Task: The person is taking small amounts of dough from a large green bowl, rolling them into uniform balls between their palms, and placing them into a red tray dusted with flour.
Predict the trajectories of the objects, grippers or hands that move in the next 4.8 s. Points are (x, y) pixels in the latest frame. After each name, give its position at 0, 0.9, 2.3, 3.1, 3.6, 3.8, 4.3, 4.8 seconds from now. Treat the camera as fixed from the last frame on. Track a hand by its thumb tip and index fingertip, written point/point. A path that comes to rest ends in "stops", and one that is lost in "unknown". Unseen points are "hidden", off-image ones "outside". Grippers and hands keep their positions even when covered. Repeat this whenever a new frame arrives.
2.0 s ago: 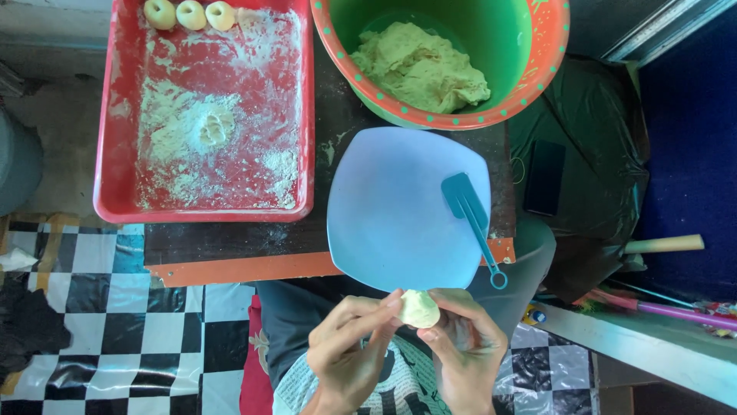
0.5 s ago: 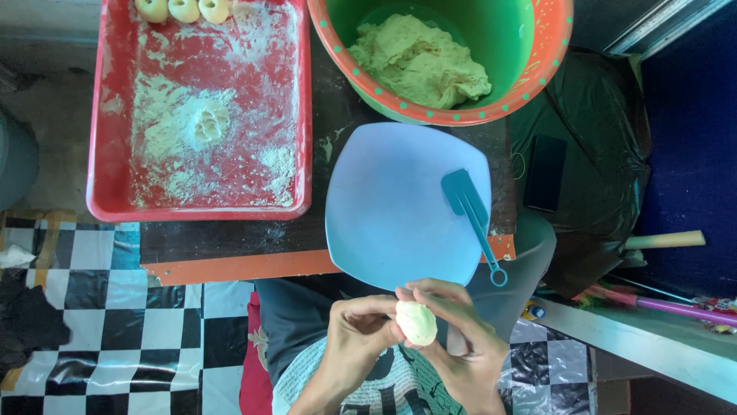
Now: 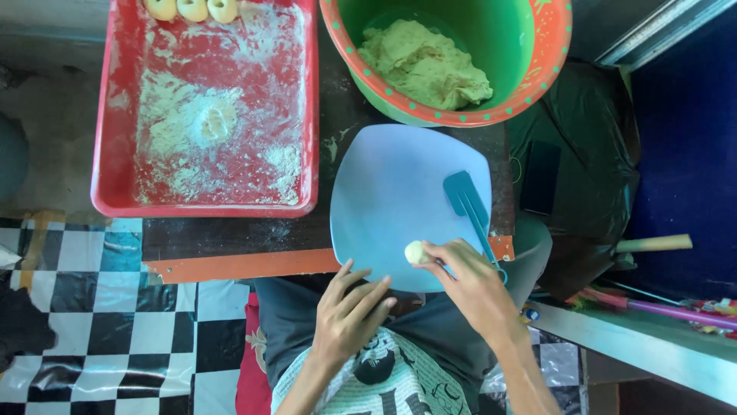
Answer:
small piece of pale dough: (416, 252) (391, 235) (402, 236) (400, 228) (398, 223) (394, 222) (384, 219) hidden
left hand: (395, 298)/(391, 281) (399, 290)/(392, 279) (416, 292)/(404, 270) (405, 289)/(399, 274) (394, 287)/(389, 276) (417, 290)/(389, 270) (406, 282)/(385, 277) (420, 291)/(401, 265)
right hand: (424, 271)/(422, 250) (381, 266)/(387, 224) (401, 292)/(407, 231) (363, 223)/(378, 169) (379, 254)/(394, 199) (354, 223)/(368, 169) (365, 238)/(378, 187) (336, 180)/(352, 121)

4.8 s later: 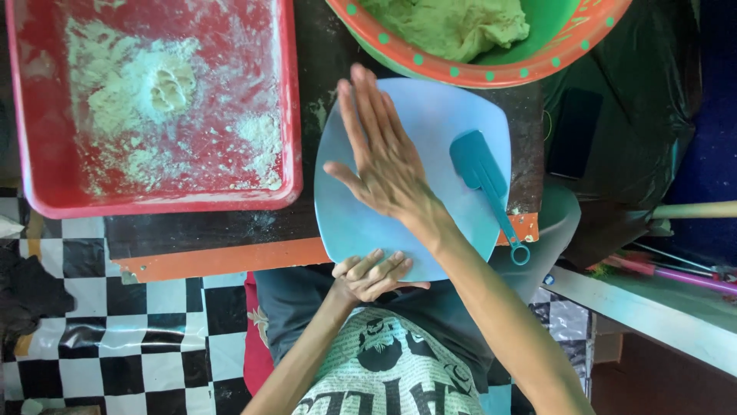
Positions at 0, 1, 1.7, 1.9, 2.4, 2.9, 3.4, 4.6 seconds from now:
small piece of pale dough: hidden hidden (385, 229) (397, 177) (393, 203) (412, 230) hidden hidden
left hand: (430, 283)/(409, 260) (429, 283)/(405, 260) (390, 285)/(394, 274) (429, 288)/(396, 272) (413, 284)/(403, 270) (408, 279)/(407, 268) (432, 283)/(408, 261) (428, 279)/(411, 260)
right hand: (326, 172)/(343, 90) (310, 155)/(323, 71) (367, 280)/(384, 207) (320, 210)/(331, 136) (350, 234)/(365, 157) (399, 284)/(399, 225) (323, 174)/(338, 100) (312, 160)/(325, 79)

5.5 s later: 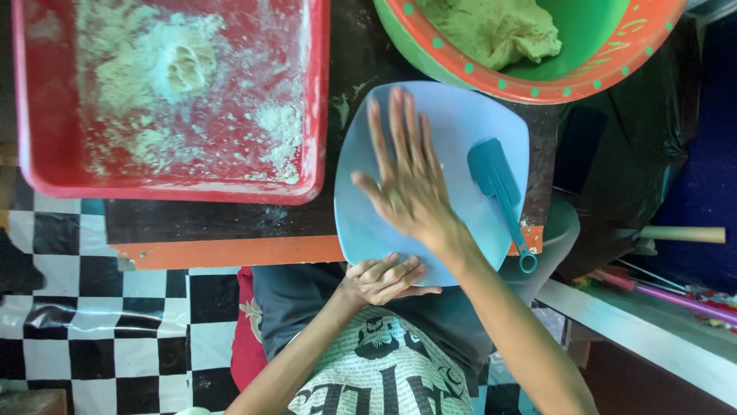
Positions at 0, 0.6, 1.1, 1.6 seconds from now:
small piece of pale dough: hidden (429, 236) (410, 201) (411, 205)
left hand: (435, 287)/(426, 267) (413, 286)/(407, 270) (434, 288)/(418, 273) (437, 290)/(415, 272)
right hand: (352, 180)/(369, 108) (410, 293)/(402, 232) (365, 221)/(377, 154) (370, 224)/(370, 152)

